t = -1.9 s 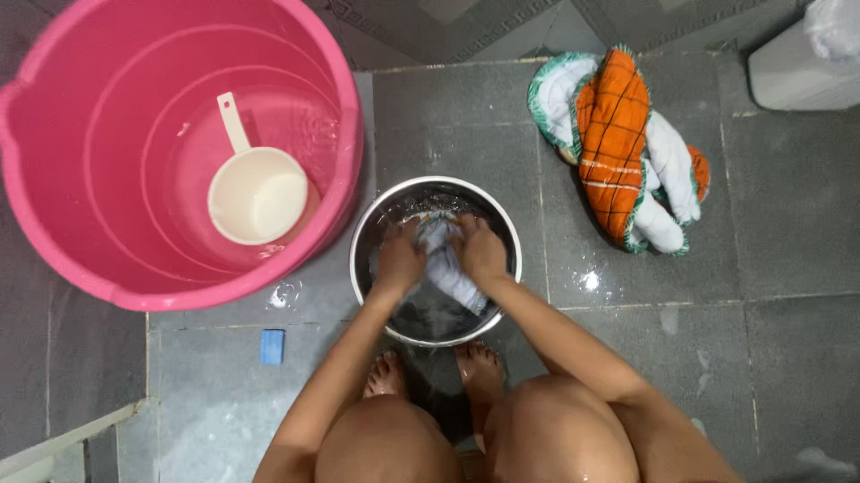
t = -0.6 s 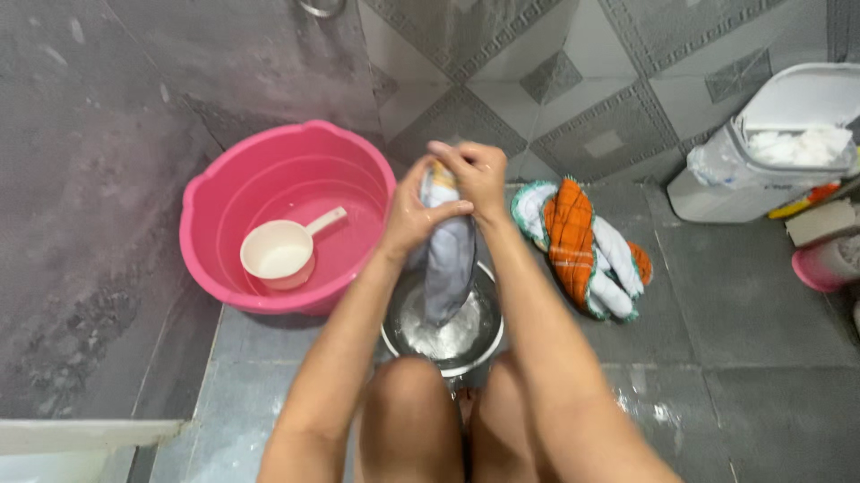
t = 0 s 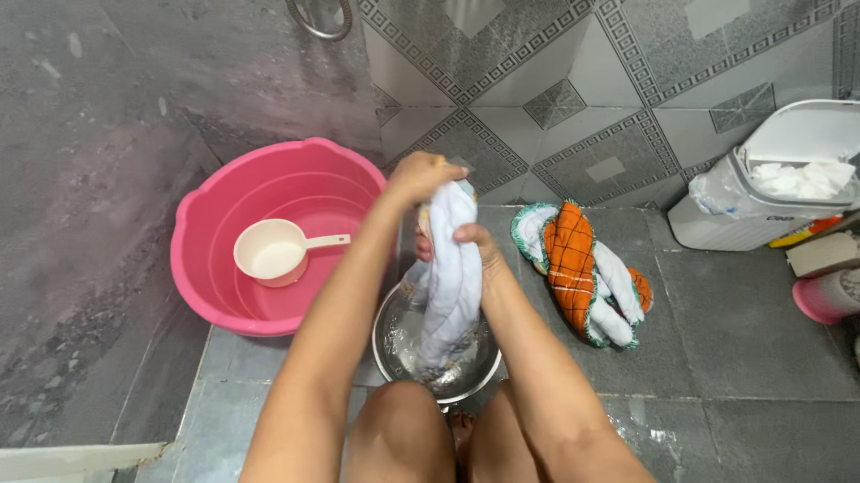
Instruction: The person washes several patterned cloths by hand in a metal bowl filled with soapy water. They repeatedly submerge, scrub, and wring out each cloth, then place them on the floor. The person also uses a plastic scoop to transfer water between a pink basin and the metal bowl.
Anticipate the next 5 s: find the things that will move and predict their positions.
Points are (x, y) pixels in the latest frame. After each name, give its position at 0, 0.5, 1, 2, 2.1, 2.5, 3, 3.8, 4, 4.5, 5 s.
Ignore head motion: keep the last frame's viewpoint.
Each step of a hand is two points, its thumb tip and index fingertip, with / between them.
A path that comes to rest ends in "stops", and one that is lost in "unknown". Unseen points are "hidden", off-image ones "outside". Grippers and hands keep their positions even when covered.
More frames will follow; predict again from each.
orange plaid and white cloth with grey trim: (450, 272) (448, 278) (475, 283) (458, 248) (450, 237) (472, 240) (468, 253) (516, 249) (524, 268) (533, 284) (468, 233)
left hand: (467, 173)/(452, 162) (468, 194)/(475, 184) (471, 193)/(467, 185) (464, 273)/(469, 239) (459, 267)/(468, 235) (476, 278)/(489, 250) (467, 231)/(468, 227) (508, 266)/(493, 240) (504, 279)/(494, 255) (498, 281)/(501, 258) (449, 226)/(445, 192)
right hand: (461, 230)/(421, 221) (434, 243)/(425, 226) (420, 231)/(438, 225) (493, 215)/(479, 194) (516, 225)/(501, 228) (556, 264)/(501, 241) (508, 244)/(511, 240) (415, 333)/(419, 314) (406, 331)/(413, 317) (436, 346)/(434, 330) (565, 331)/(587, 304)

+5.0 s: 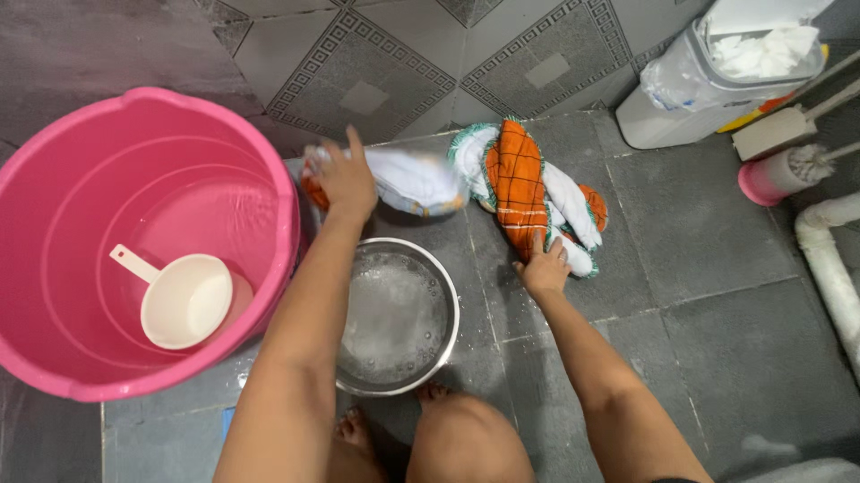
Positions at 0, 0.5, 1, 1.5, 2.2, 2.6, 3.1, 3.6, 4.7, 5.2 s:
orange plaid and white cloth with grey trim: (391, 178) (366, 182) stops
orange plaid and white cloth with green trim: (520, 192) (521, 187) (514, 202) (524, 198) (358, 273) (361, 310) (369, 308) (380, 307) (323, 307) (335, 312)
left hand: (364, 176)/(350, 130) (377, 252)/(367, 225) (389, 273)/(384, 240) (391, 289)/(385, 257) (317, 228)/(323, 208) (391, 304)/(377, 259) (395, 331)/(372, 290) (361, 290)/(373, 291) (348, 312)/(323, 269) (351, 297)/(340, 274)
right hand: (517, 264)/(537, 232) (525, 259)/(553, 245) (509, 275)/(542, 262) (529, 242)/(531, 247) (485, 202)/(464, 206) (417, 277)/(423, 256) (392, 301)/(401, 275) (347, 329)/(363, 320) (383, 294)/(401, 280) (392, 296)/(400, 266)

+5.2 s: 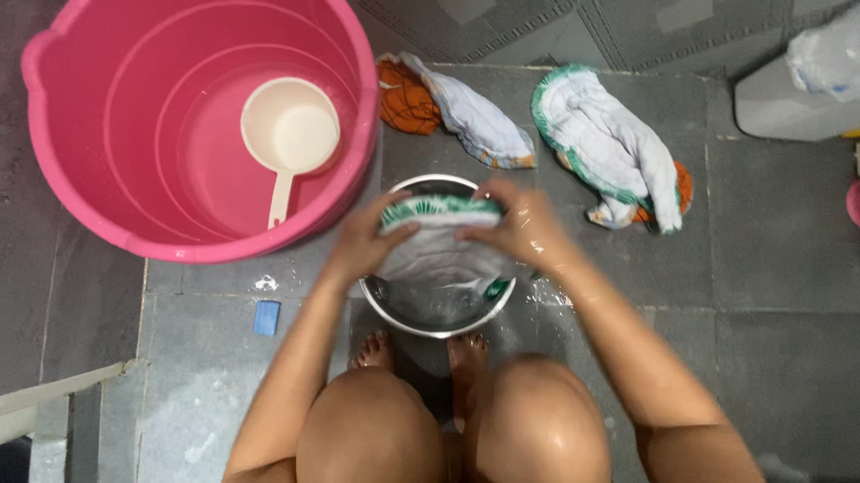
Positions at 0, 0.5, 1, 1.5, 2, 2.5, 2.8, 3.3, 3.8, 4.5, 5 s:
orange plaid and white cloth with green trim: (438, 244) (442, 258) (436, 222) (599, 181) (433, 170) (438, 190) (441, 204) (440, 180) (494, 83) (464, 92) (467, 136)
left hand: (415, 228)/(406, 201) (416, 257)/(415, 244) (397, 181)/(397, 173) (711, 189)/(718, 9) outside (453, 60)/outside (516, 85)/(511, 54) (523, 74)/outside (485, 207)/(487, 136) (497, 223)/(525, 151) (437, 124)/(443, 107)
right hand: (463, 238)/(476, 208) (448, 268)/(439, 235) (459, 207)/(462, 200) (857, 65)/(768, 114) (471, 109)/(430, 89) (480, 187)/(397, 157) (411, 184)/(413, 116) (439, 109)/(468, 90) (508, 157)/(483, 77) (598, 188)/(544, 214) (624, 115)/(595, 67)

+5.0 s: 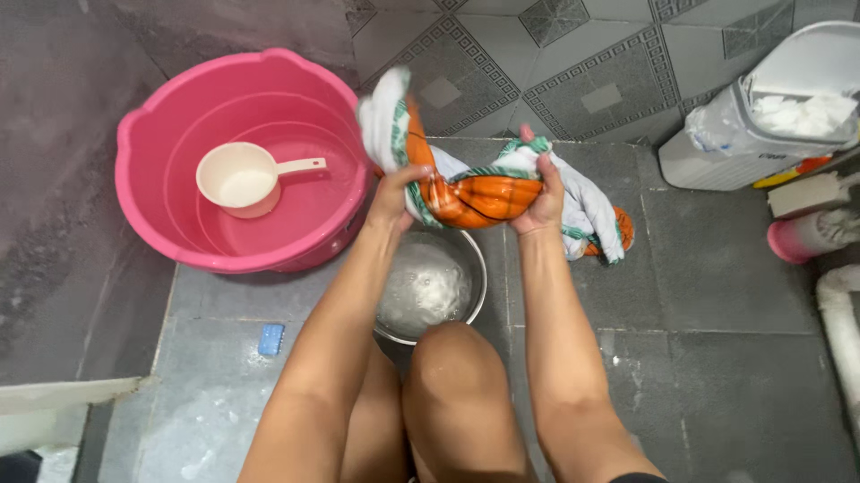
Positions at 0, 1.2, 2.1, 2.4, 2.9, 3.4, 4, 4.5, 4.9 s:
orange plaid and white cloth with green trim: (450, 188) (478, 177) (482, 165) (451, 163) stops
blue and white cloth with green trim: (585, 201) (585, 201) (585, 201) (585, 201) (575, 182) (552, 173) (422, 306) (421, 332) (423, 312)
left hand: (427, 169)/(431, 161) (480, 210)/(466, 177) (463, 159)/(461, 143) (442, 163)/(456, 137) (455, 194)/(459, 157) (552, 157)/(534, 23) (405, 296)/(392, 260) (406, 291)/(394, 281) (420, 257)/(425, 257)
right hand: (545, 159)/(526, 133) (388, 276)/(391, 266) (508, 253)/(506, 225) (587, 249)/(635, 246) (624, 188)/(637, 182) (567, 42)/(588, 63) (428, 242)/(435, 226) (422, 282)/(441, 268) (399, 283)/(413, 283)

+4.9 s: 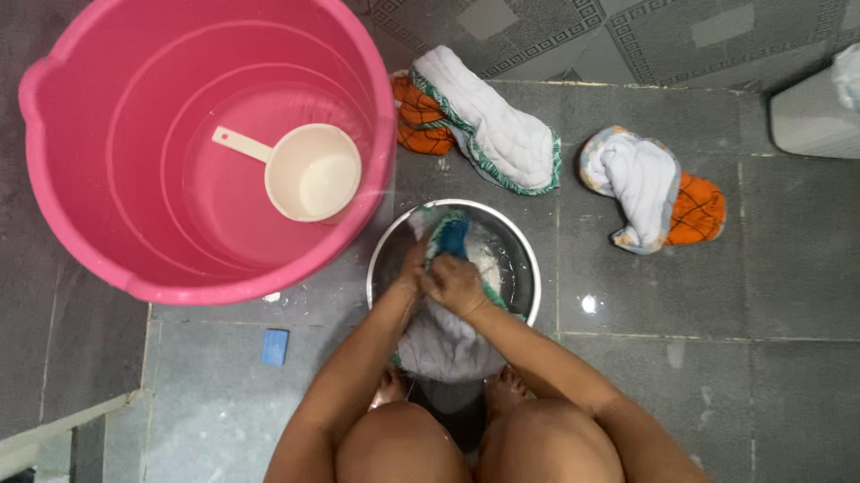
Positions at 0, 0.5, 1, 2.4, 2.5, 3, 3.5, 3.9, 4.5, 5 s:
blue and white cloth with green trim: (446, 302) (453, 299) (457, 289) (455, 264) (449, 262) (451, 273) (442, 270) (449, 276) (465, 224) (477, 251)
left hand: (443, 237)/(449, 231) (438, 285)/(423, 255) (441, 236)/(442, 225) (427, 287)/(423, 265) (425, 286)/(422, 269) (430, 274)/(452, 256) (420, 258)/(398, 221) (443, 293)/(419, 250) (432, 234)/(434, 178) (521, 250)/(517, 203)
right hand: (418, 277)/(436, 277) (455, 264)/(478, 230) (469, 232)/(464, 233) (446, 286)/(465, 246) (449, 285)/(464, 249) (465, 263)/(461, 259) (469, 257)/(484, 243) (460, 277)/(471, 256) (499, 225)/(498, 210) outside/(653, 22)

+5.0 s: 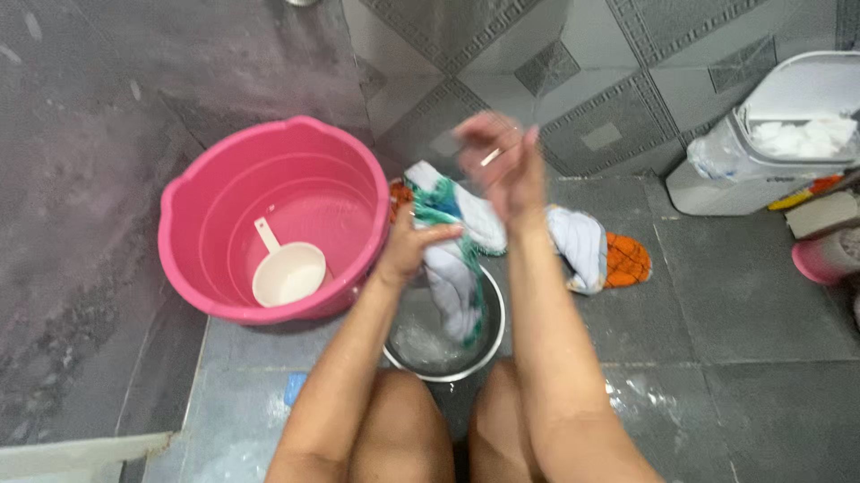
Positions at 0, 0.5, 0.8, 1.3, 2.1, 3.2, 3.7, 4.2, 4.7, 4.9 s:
blue and white cloth with green trim: (449, 262) (442, 252) (446, 252) (435, 267) (470, 193) (452, 199) (446, 210) (474, 202) (508, 222) (509, 233)
left hand: (459, 228)/(456, 209) (465, 170)/(445, 137) (407, 184)/(434, 144) (473, 176)/(463, 160) (474, 241)/(427, 177) (452, 255)/(471, 235) (459, 203)/(458, 201) (494, 222)/(484, 218) (480, 242)/(477, 216) (480, 247)/(480, 224)
right hand: (534, 136)/(478, 121) (448, 238)/(413, 222) (464, 245)/(408, 241) (415, 226)/(424, 202) (467, 188)/(477, 174) (526, 229)/(480, 232) (510, 202)/(491, 224) (440, 319)/(434, 310) (418, 307)/(423, 295) (419, 308)/(424, 297)

